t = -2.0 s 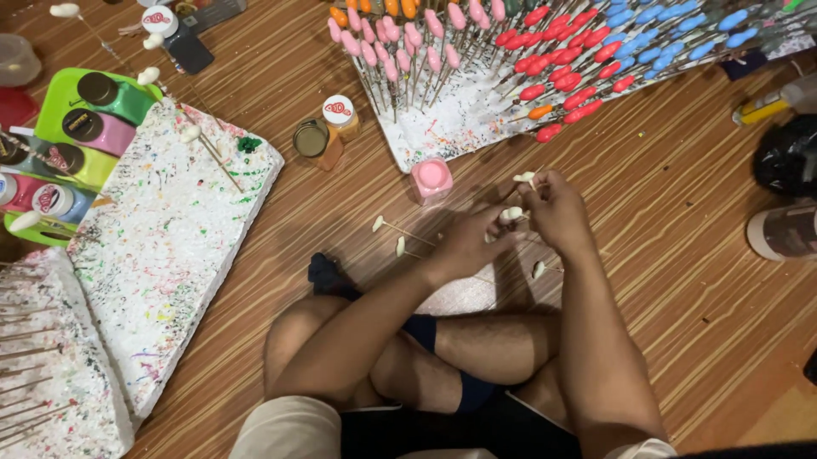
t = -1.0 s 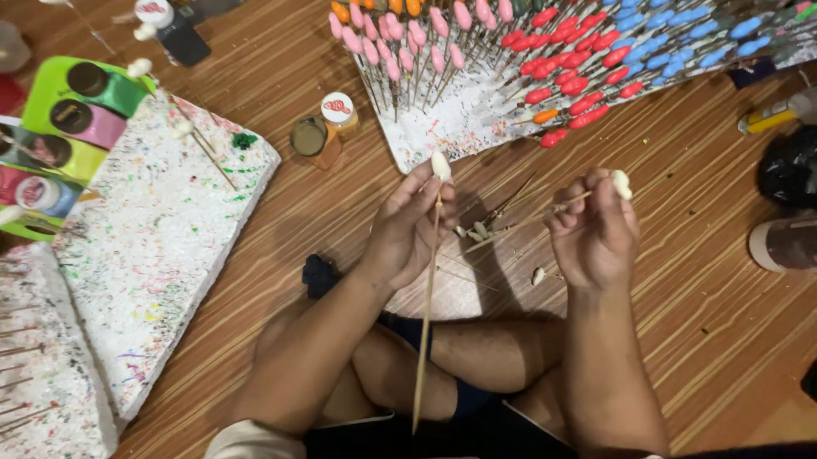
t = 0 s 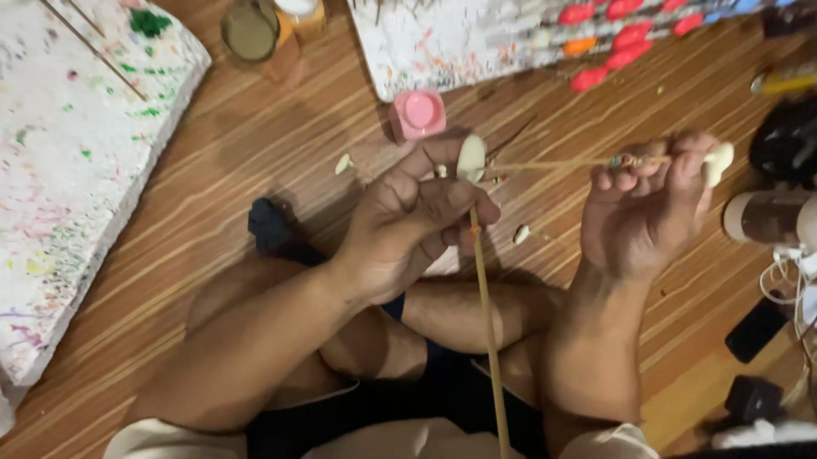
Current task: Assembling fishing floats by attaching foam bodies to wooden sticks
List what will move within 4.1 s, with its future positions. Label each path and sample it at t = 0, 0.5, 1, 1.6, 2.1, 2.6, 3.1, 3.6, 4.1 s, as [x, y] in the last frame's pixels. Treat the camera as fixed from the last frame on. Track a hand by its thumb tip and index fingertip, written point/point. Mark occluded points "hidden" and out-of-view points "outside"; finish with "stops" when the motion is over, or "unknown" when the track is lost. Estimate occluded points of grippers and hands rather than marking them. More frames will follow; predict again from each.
wooden stick with white foam body and multicolored band: [613, 162] [616, 163] [614, 154] [653, 161] [530, 182] [532, 168] [526, 136] [496, 141] [498, 143]
wooden stick with white foam body and orange band: [485, 293] [477, 294] [471, 289] [487, 267] [481, 240] [502, 218] [475, 200] [328, 182] [291, 160]
left hand: [459, 198]/[476, 152] [458, 200]/[478, 158] [455, 197]/[477, 148] [461, 175]/[453, 114] [484, 204]/[477, 138] [481, 191]/[495, 128] [456, 192]/[480, 170] [415, 186]/[416, 188] [360, 144]/[354, 140]
right hand: [697, 162]/[687, 143] [704, 162]/[691, 144] [701, 155]/[687, 132] [710, 159]/[713, 161] [528, 177]/[539, 180] [517, 167]/[535, 162] [515, 137]/[521, 117] [490, 153]/[487, 125] [500, 159]/[491, 130]

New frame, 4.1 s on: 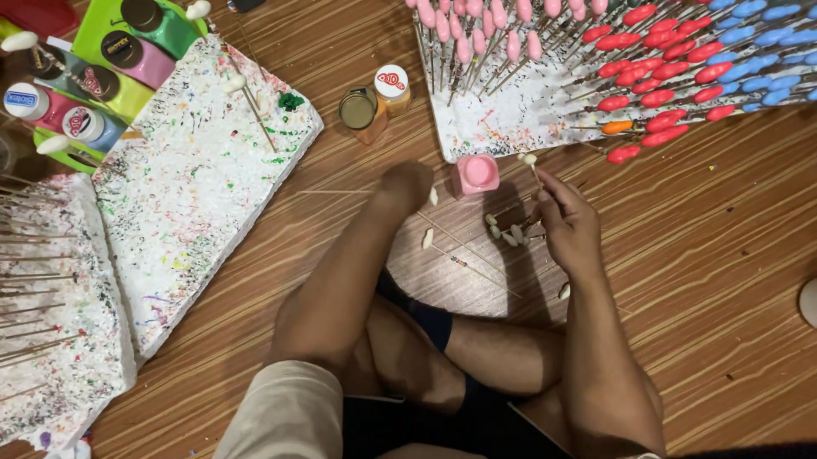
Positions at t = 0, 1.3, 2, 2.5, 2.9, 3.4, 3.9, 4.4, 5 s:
wooden stick with white foam body and multicolored band: [541, 184] [566, 200] [567, 194] [542, 191] [527, 193] [526, 196] [520, 189] [521, 200] [510, 201]
left hand: [423, 185]/[418, 182] [412, 167]/[414, 173] [451, 175]/[459, 139] [463, 174]/[463, 181] [461, 185]/[456, 189] [453, 183]/[452, 195] [448, 194]/[456, 202] [494, 178]/[498, 185] [493, 186]/[496, 183]
right hand: [543, 197]/[535, 173] [550, 193]/[535, 181] [551, 186]/[541, 177] [539, 187]/[526, 180] [513, 184]/[504, 191] [509, 187]/[501, 193] [520, 186]/[506, 188] [532, 205]/[521, 194] [499, 212]/[507, 187]

